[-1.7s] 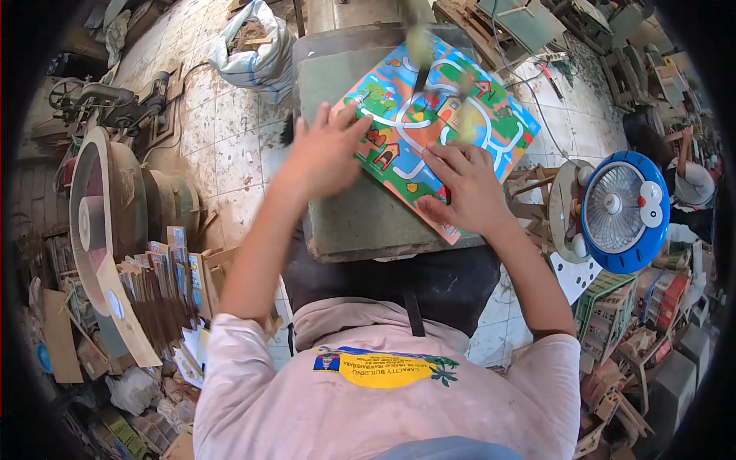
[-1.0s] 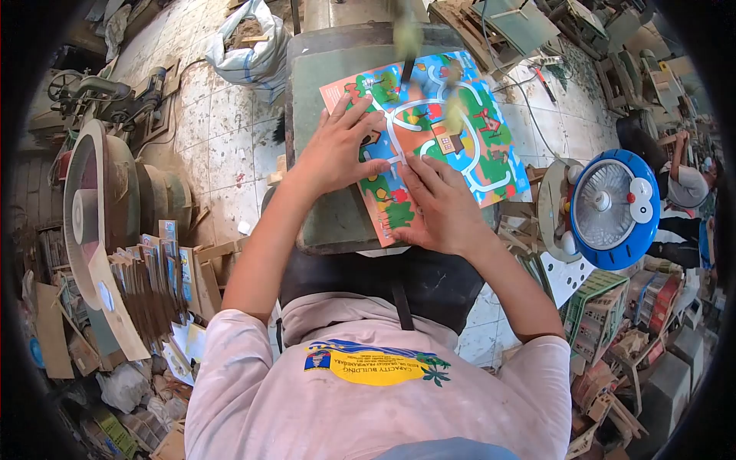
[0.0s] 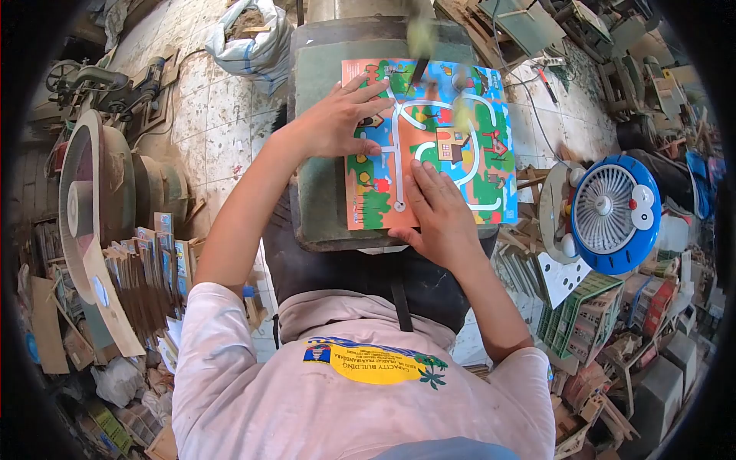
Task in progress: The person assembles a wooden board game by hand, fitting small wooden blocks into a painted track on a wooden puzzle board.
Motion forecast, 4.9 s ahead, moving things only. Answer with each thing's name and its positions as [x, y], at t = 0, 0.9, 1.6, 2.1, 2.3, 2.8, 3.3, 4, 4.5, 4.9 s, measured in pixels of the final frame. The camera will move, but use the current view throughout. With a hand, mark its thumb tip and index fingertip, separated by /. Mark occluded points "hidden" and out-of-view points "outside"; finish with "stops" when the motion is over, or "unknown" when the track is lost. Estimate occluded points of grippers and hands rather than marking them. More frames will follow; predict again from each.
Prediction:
colorful square wooden maze board: [429, 139] [428, 136] [430, 134] [432, 130] [431, 130] [432, 125] [434, 120] [432, 116] [432, 111] [432, 107]
left hand: [370, 150]/[391, 101] [369, 135]/[398, 93] [369, 131]/[397, 90] [373, 130]/[395, 86] [372, 129]/[395, 85] [373, 123]/[395, 81] [374, 116]/[395, 75] [369, 188]/[379, 121] [370, 182]/[379, 117] [374, 178]/[379, 116]
right hand: [393, 234]/[408, 175] [378, 218]/[394, 174] [388, 216]/[402, 175] [401, 213]/[420, 173] [400, 210]/[419, 171] [399, 204]/[420, 165] [402, 198]/[421, 158] [403, 193]/[421, 152] [406, 187]/[424, 146] [406, 182]/[423, 141]

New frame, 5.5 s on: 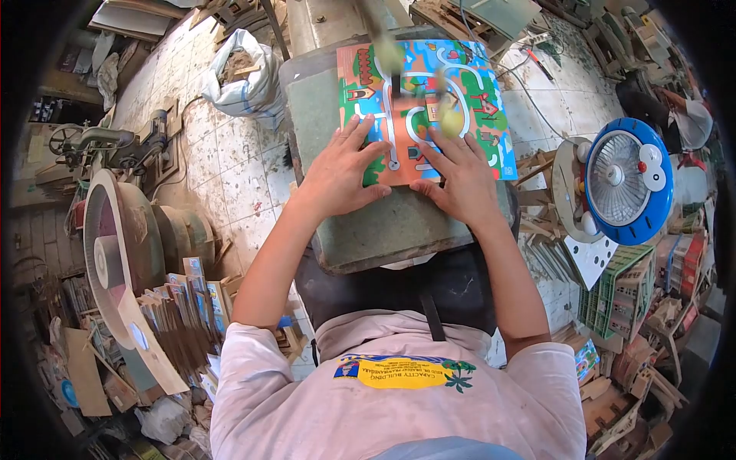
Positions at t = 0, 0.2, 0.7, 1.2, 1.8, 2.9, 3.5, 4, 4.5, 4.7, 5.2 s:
colorful square wooden maze board: [424, 108] [424, 106] [425, 102] [424, 98] [419, 95] [418, 90] [423, 91] [444, 107] [447, 108] [441, 102] [423, 87]
right hand: [415, 185]/[421, 144] [414, 183]/[422, 141] [414, 178]/[422, 136] [413, 173]/[421, 132] [411, 167]/[422, 128] [441, 162]/[440, 117] [442, 166]/[454, 119] [431, 188]/[459, 153] [434, 188]/[456, 156] [442, 180]/[458, 147] [453, 163]/[456, 124]

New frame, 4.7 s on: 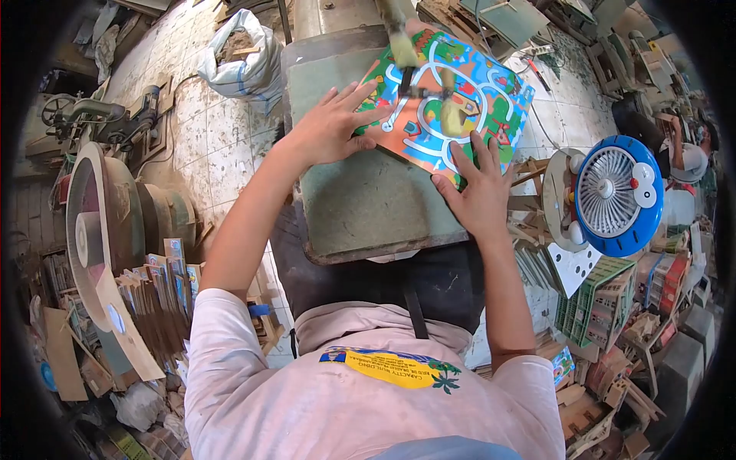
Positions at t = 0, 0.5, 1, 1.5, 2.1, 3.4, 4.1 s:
colorful square wooden maze board: [443, 100] [427, 84] [425, 82] [404, 76] [400, 79] [369, 78] [351, 82]
left hand: [368, 145]/[392, 110] [377, 147]/[384, 110] [365, 148]/[374, 112] [374, 153]/[368, 117] [345, 168]/[361, 111] [299, 102]/[279, 64] [280, 129]/[256, 92]
right hand: [436, 178]/[455, 146] [449, 161]/[455, 124] [446, 158]/[463, 127] [451, 137]/[458, 104] [429, 137]/[453, 112] [358, 174]/[419, 120] [376, 175]/[417, 106]

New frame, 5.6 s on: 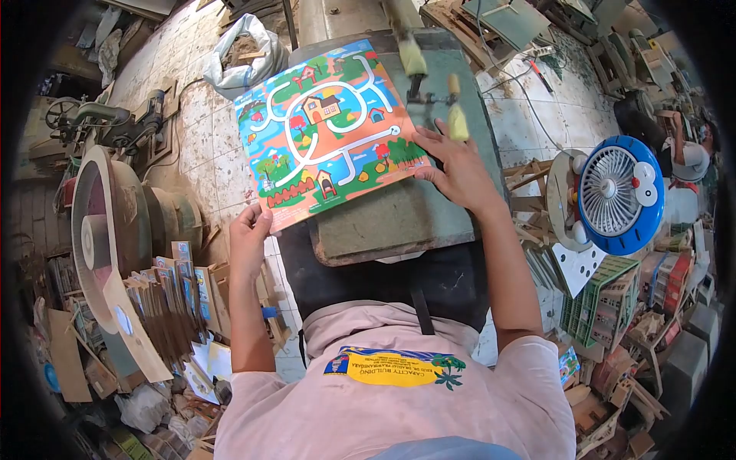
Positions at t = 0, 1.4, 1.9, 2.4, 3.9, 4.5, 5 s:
colorful square wooden maze board: [328, 127] [332, 172] [338, 185] [347, 194] [384, 206] [398, 204] [406, 201]
left hand: [267, 209]/[273, 205] [270, 240]/[233, 196] [291, 261]/[244, 222] [294, 278]/[258, 241] [366, 329]/[371, 276] [411, 330]/[404, 279] [432, 323]/[421, 275]
right hand: [416, 173]/[414, 135] [427, 173]/[429, 138] [407, 193]/[429, 138] [407, 186]/[428, 134] [405, 177]/[406, 144] [412, 172]/[404, 143] [416, 169]/[404, 141]

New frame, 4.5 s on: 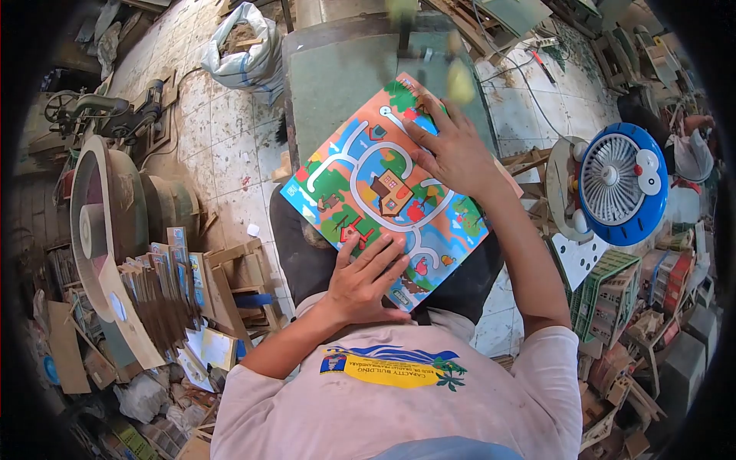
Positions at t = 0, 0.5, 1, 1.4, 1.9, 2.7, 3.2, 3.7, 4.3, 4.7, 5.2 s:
colorful square wooden maze board: [398, 184] [407, 182] [413, 181] [418, 179] [421, 178] [425, 177] stops
left hand: [410, 316]/[403, 261] [432, 308]/[421, 258] [451, 303]/[438, 253] [460, 299]/[448, 250] [464, 297]/[451, 248] [381, 219]/[365, 189] [351, 180]/[347, 170] [350, 165]/[339, 158] [386, 191]/[378, 174] [416, 238]/[409, 225] [424, 236]/[411, 212]
right hand: [413, 152]/[404, 122] [416, 149]/[405, 121] [418, 144]/[405, 121] [420, 141]/[406, 120] [420, 140]/[409, 120] [423, 141]/[413, 121] [495, 219]/[522, 198] [482, 236]/[470, 227] [482, 236]/[471, 225] [487, 235]/[470, 225] [494, 243]/[473, 225]

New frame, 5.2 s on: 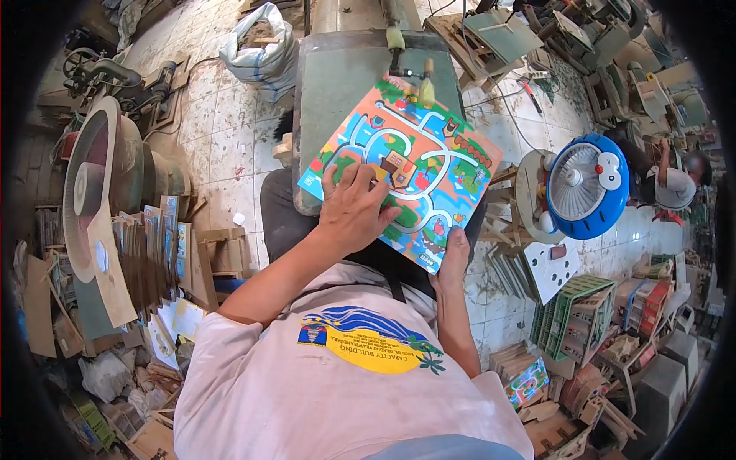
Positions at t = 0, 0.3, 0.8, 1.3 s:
left hand: [394, 210]/[384, 188] [408, 209]/[400, 185] [420, 201]/[420, 176] [355, 142]/[335, 139]

